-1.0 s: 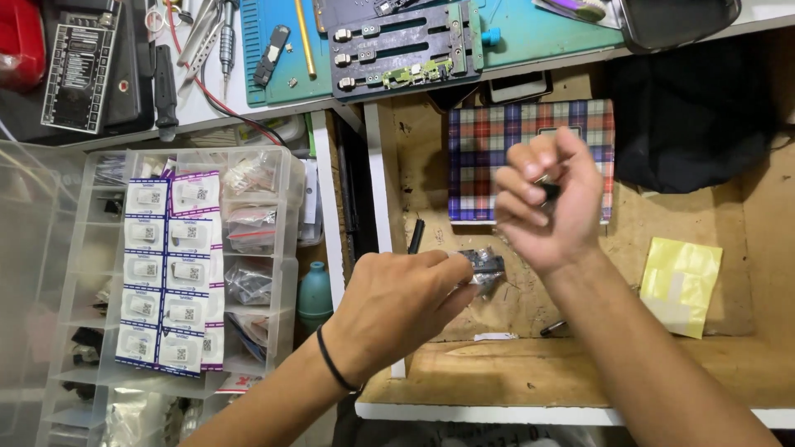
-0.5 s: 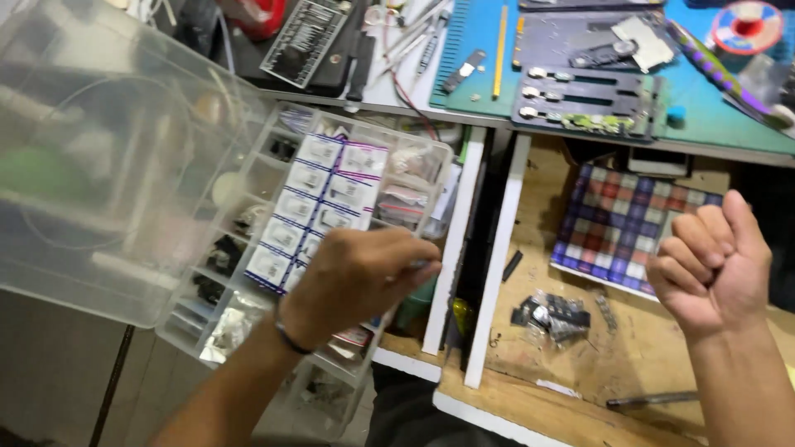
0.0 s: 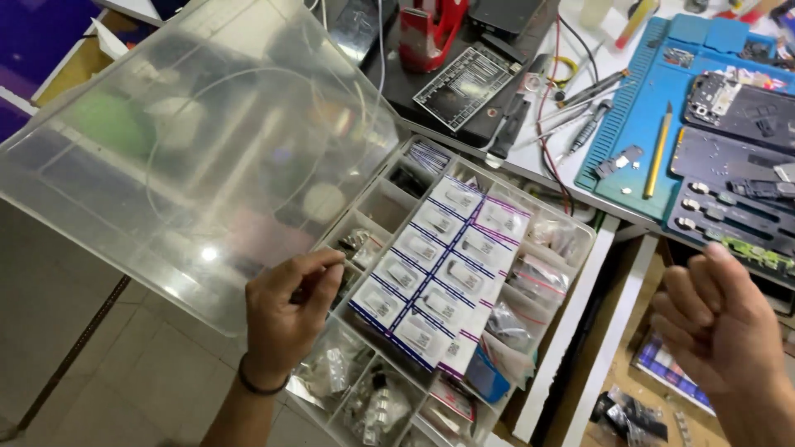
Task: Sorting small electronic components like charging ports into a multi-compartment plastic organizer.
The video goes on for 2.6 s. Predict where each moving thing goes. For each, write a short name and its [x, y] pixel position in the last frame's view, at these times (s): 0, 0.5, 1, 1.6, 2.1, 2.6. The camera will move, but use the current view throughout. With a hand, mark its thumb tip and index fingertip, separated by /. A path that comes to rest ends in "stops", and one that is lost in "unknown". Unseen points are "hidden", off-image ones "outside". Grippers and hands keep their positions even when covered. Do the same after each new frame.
small charging port in dark packaging: [438, 323] [295, 288] [300, 291] stops
right hand: [701, 246]/[717, 311] [335, 173]/[367, 202] [344, 183]/[337, 179] [370, 162]/[356, 172] [369, 173]/[357, 163] [371, 154]/[357, 156]

